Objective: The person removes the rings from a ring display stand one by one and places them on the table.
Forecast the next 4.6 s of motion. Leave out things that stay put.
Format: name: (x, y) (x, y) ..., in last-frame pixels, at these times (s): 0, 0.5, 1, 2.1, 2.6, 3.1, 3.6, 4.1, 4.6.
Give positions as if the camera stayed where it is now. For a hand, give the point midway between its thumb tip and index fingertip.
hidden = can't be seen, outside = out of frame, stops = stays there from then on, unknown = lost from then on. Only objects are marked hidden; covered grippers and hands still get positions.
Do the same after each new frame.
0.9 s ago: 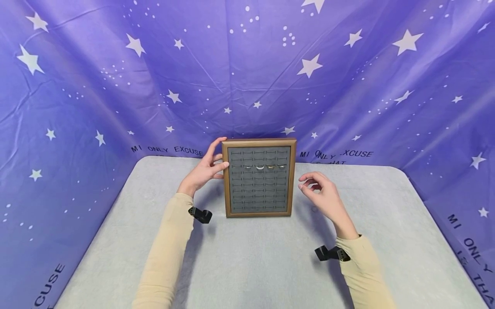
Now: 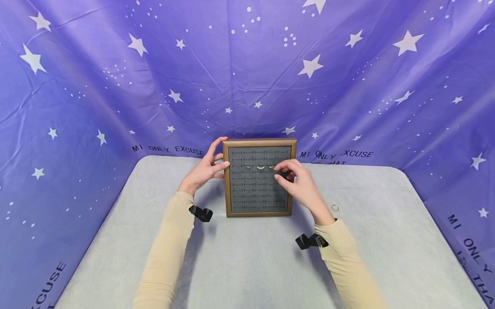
thin silver ring: (249, 167) (249, 167) (249, 167) (247, 169) (250, 171) (255, 171) (261, 175) (266, 179) (270, 189)
right hand: (279, 173) (266, 173) (257, 169) (251, 170) (253, 171) (259, 170) (264, 175) (269, 180) (274, 189)

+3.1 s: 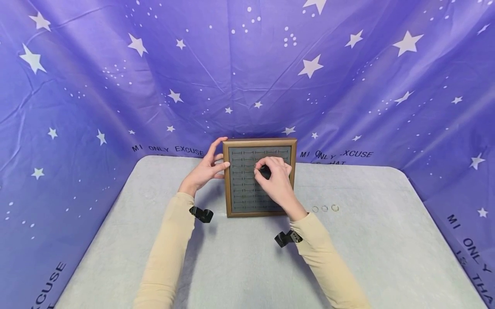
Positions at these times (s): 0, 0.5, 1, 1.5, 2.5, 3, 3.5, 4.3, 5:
thin silver ring: (255, 171) (261, 175) (266, 179) (270, 189) (284, 203) (292, 210) (302, 212) (314, 216) (317, 217)
right hand: (259, 170) (264, 175) (269, 180) (274, 189) (288, 204) (296, 211) (307, 213) (320, 217) (322, 220)

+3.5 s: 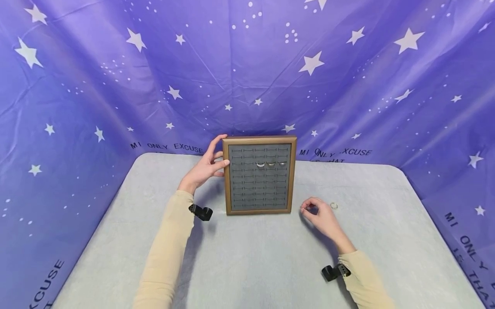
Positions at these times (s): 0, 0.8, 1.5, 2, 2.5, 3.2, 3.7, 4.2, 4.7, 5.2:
thin silver ring: (301, 210) (313, 214) (316, 215) (317, 216) hidden hidden hidden hidden hidden hidden
right hand: (306, 211) (319, 215) (322, 218) (323, 219) (319, 213) (305, 202) (295, 191) (282, 180) (275, 171) (266, 168)

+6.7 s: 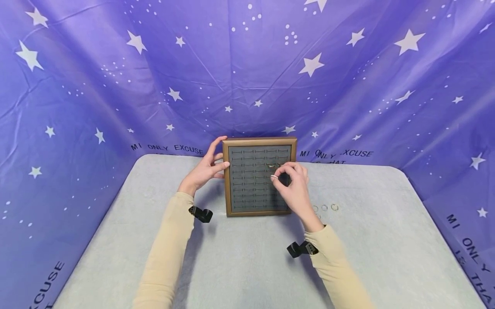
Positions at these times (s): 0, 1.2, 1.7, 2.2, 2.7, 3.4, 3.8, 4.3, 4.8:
wide silver ring: (273, 177) (290, 200) (300, 206) (303, 209) (310, 208) (322, 213) (325, 215) stops
right hand: (277, 179) (296, 202) (304, 208) (309, 212) (315, 213) (328, 215) (331, 218) stops

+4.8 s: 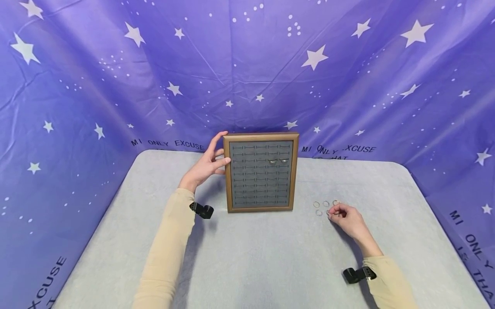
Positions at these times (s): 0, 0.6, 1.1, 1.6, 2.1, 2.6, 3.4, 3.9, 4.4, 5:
gold ring: (273, 160) (273, 160) (273, 160) (273, 160) (273, 160) (273, 160) (273, 165) (280, 172) (292, 176) (303, 187)
right hand: (335, 217) (335, 212) (331, 193) (312, 176) (288, 165) (276, 165) (278, 166) (285, 172) (296, 178) (307, 188)

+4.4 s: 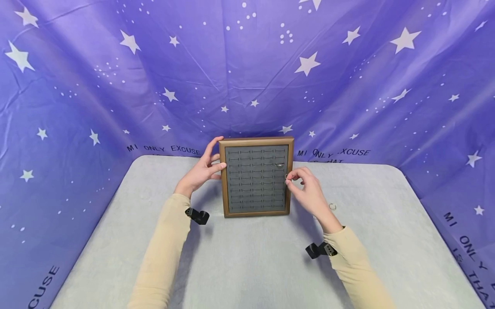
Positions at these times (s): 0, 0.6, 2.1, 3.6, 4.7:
gold ring: (287, 179) (299, 190) (323, 206) (335, 216) (335, 215)
right hand: (291, 181) (303, 191) (329, 209) (341, 218) (348, 204)

